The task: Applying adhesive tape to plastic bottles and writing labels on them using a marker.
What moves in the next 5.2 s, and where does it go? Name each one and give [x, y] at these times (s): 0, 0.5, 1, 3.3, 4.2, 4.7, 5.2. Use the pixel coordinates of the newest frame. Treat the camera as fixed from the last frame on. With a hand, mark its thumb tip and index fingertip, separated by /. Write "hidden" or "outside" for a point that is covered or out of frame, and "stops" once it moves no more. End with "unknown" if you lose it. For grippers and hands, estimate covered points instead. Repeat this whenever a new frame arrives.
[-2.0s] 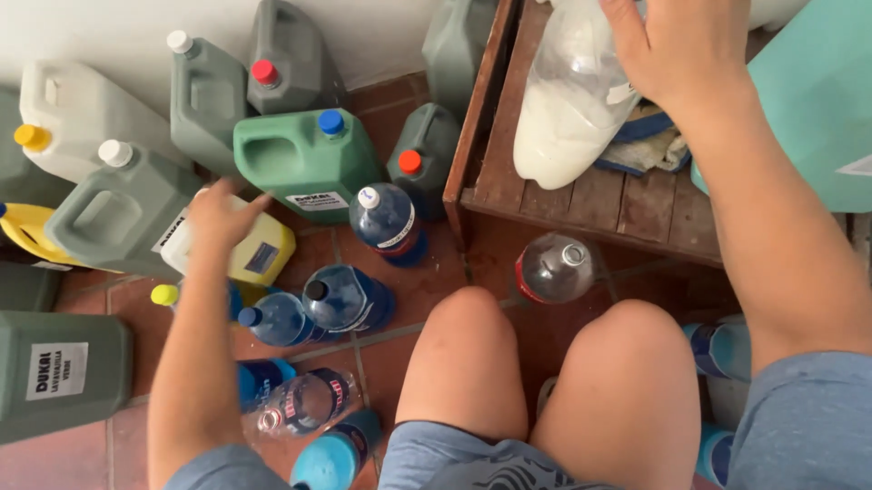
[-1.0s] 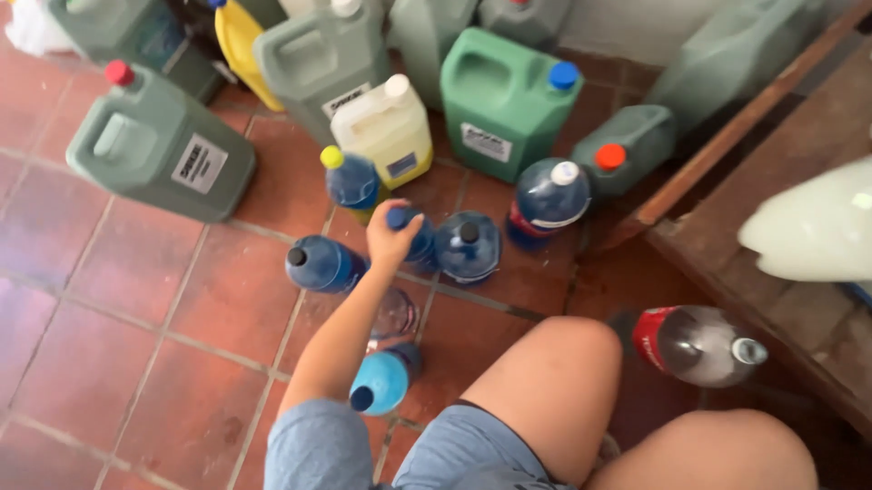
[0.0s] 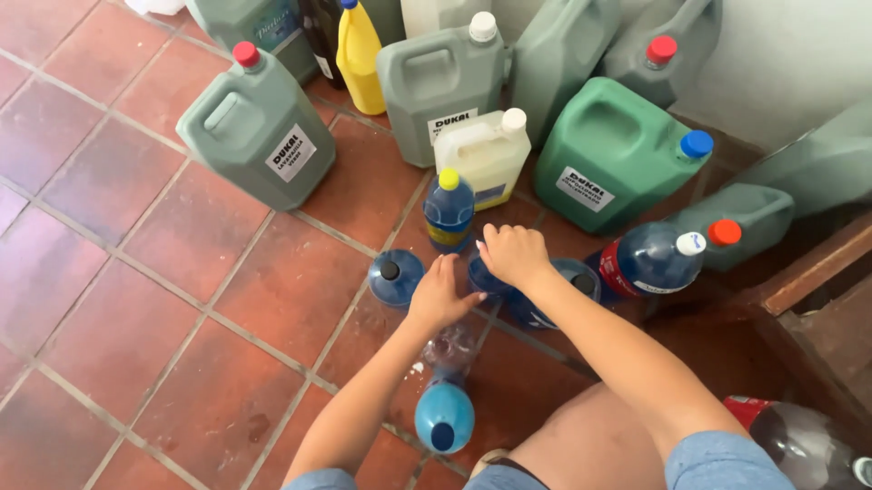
Pepsi bottle of blue liquid with blue cap: [488, 272] [487, 278] [491, 273] hidden hidden outside outside
left hand: [486, 299]/[457, 256] [427, 224]/[390, 205] [434, 233]/[400, 216] outside outside outside outside

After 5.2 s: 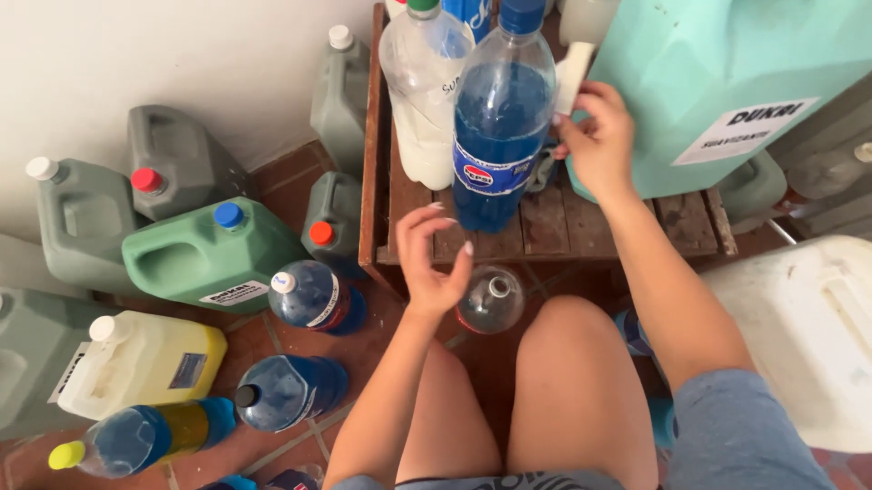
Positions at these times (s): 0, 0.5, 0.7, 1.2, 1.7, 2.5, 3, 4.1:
roll of masking tape: [572, 78] [618, 163] [640, 186] [572, 235] [562, 229] [538, 252] [530, 233] [519, 245]
left hand: [473, 244]/[453, 222] [623, 216]/[610, 182] [619, 219]/[621, 202] [525, 221]/[531, 233] [532, 220]/[537, 224] [502, 232]/[520, 221] [506, 240]/[499, 187] [551, 298]/[560, 283]
right hand: [558, 111]/[562, 106] [631, 190]/[626, 186] [624, 224]/[623, 222] [584, 292]/[654, 235] [560, 282]/[608, 214] [578, 280]/[599, 258] [574, 225]/[562, 217] [572, 269]/[591, 256]

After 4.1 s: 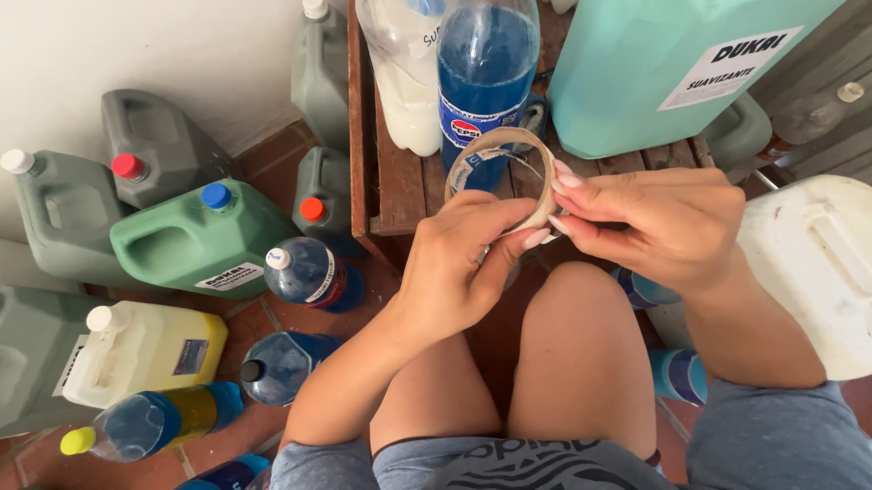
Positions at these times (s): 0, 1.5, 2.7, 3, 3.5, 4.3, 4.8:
roll of masking tape: [500, 184] [518, 177] [535, 183] [529, 181] [524, 185] [534, 185] [536, 187]
left hand: [533, 232]/[542, 217] [528, 230]/[547, 211] [539, 233]/[564, 225] [533, 232]/[559, 223] [529, 233]/[555, 228] [543, 236]/[569, 230] [549, 241]/[569, 228]
right hand: [554, 206]/[571, 189] [564, 198]/[549, 146] [571, 206]/[562, 152] [564, 205]/[559, 152] [559, 208]/[554, 157] [569, 210]/[565, 158] [572, 210]/[565, 160]

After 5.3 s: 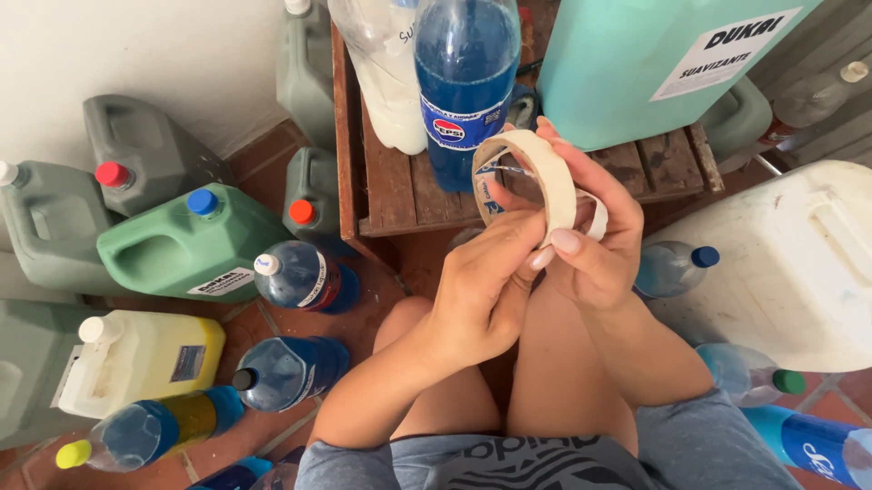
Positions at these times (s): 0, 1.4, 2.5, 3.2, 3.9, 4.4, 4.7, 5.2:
roll of masking tape: [526, 188] [499, 181] [493, 208] [486, 263] [479, 132] [453, 156] [447, 151] [505, 166]
strip of masking tape: hidden hidden [555, 159] [550, 191] hidden hidden hidden hidden
left hand: [539, 251]/[567, 221] [549, 228]/[554, 194] [484, 241]/[501, 230] [491, 275]/[523, 232] [472, 125]/[450, 137] [461, 140]/[462, 171] [454, 134]/[453, 165] [423, 165]/[425, 182]
right hand: [551, 231]/[558, 151] [550, 236]/[562, 206] [599, 105]/[600, 140] [601, 105]/[629, 141] [495, 144]/[472, 88] [475, 153]/[466, 141] [460, 148]/[470, 152] [489, 145]/[484, 144]

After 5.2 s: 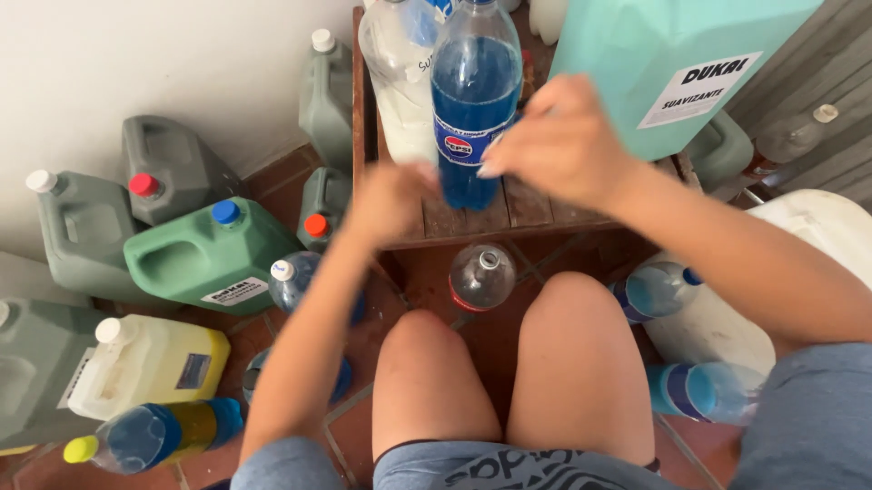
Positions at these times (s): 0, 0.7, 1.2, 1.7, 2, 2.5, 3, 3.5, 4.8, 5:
roll of masking tape: [505, 179] [558, 200] [531, 188] stops
strip of masking tape: hidden [589, 74] [542, 131] [508, 94] [488, 87] [486, 79] [473, 80] [505, 47] stops
black marker: hidden hidden hidden hidden hidden hidden hidden hidden [571, 185] [588, 159]
black marker cap: hidden hidden hidden hidden hidden hidden hidden hidden [356, 163] [373, 143]
left hand: [433, 178]/[435, 194] [570, 201]/[572, 171] [505, 129]/[500, 119] [470, 106]/[462, 113] [450, 89]/[443, 101] [451, 84]/[440, 79] [432, 71]/[419, 32] [448, 73]/[445, 37] [362, 160]/[322, 181] [373, 76]/[369, 73]
right hand: [495, 153]/[491, 154] [618, 75]/[573, 68] [572, 148]/[538, 114] [546, 91]/[543, 98] [512, 78]/[542, 48] [508, 64]/[538, 26] [500, 51]/[486, 26] [501, 109]/[509, 89] [631, 225]/[568, 201] [559, 200]/[591, 129]

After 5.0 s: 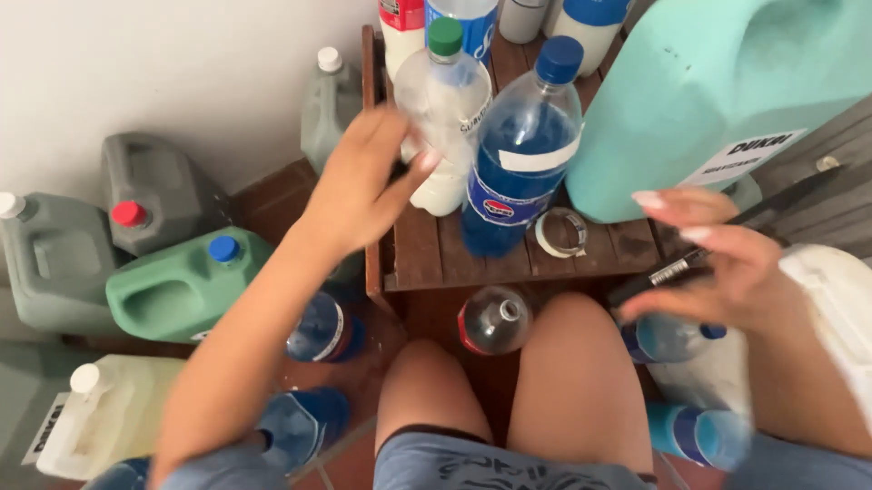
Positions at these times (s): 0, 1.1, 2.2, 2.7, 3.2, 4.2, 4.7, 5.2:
Pepsi bottle of blue liquid with blue cap: [522, 157] [543, 161] [542, 160] [541, 161] [540, 159] [538, 159] [532, 159] [525, 156]
black marker: [668, 272] [635, 205] [638, 202] [641, 203] [648, 199] [658, 193] [669, 187] [635, 202]
black marker cap: [416, 221] [571, 71] [566, 80] [564, 81] [560, 82] [557, 84] [542, 88] [528, 78]
left hand: [435, 169]/[425, 159] [604, 63]/[597, 15] [600, 68]/[592, 19] [597, 70]/[590, 20] [594, 72]/[587, 22] [593, 70]/[586, 25] [579, 73]/[580, 34] [564, 68]/[579, 31]
right hand: [626, 304]/[679, 249] [598, 160]/[592, 161] [602, 156]/[591, 161] [604, 158]/[596, 165] [608, 156]/[598, 164] [622, 152]/[612, 159] [628, 152]/[618, 157] [594, 159]/[586, 162]

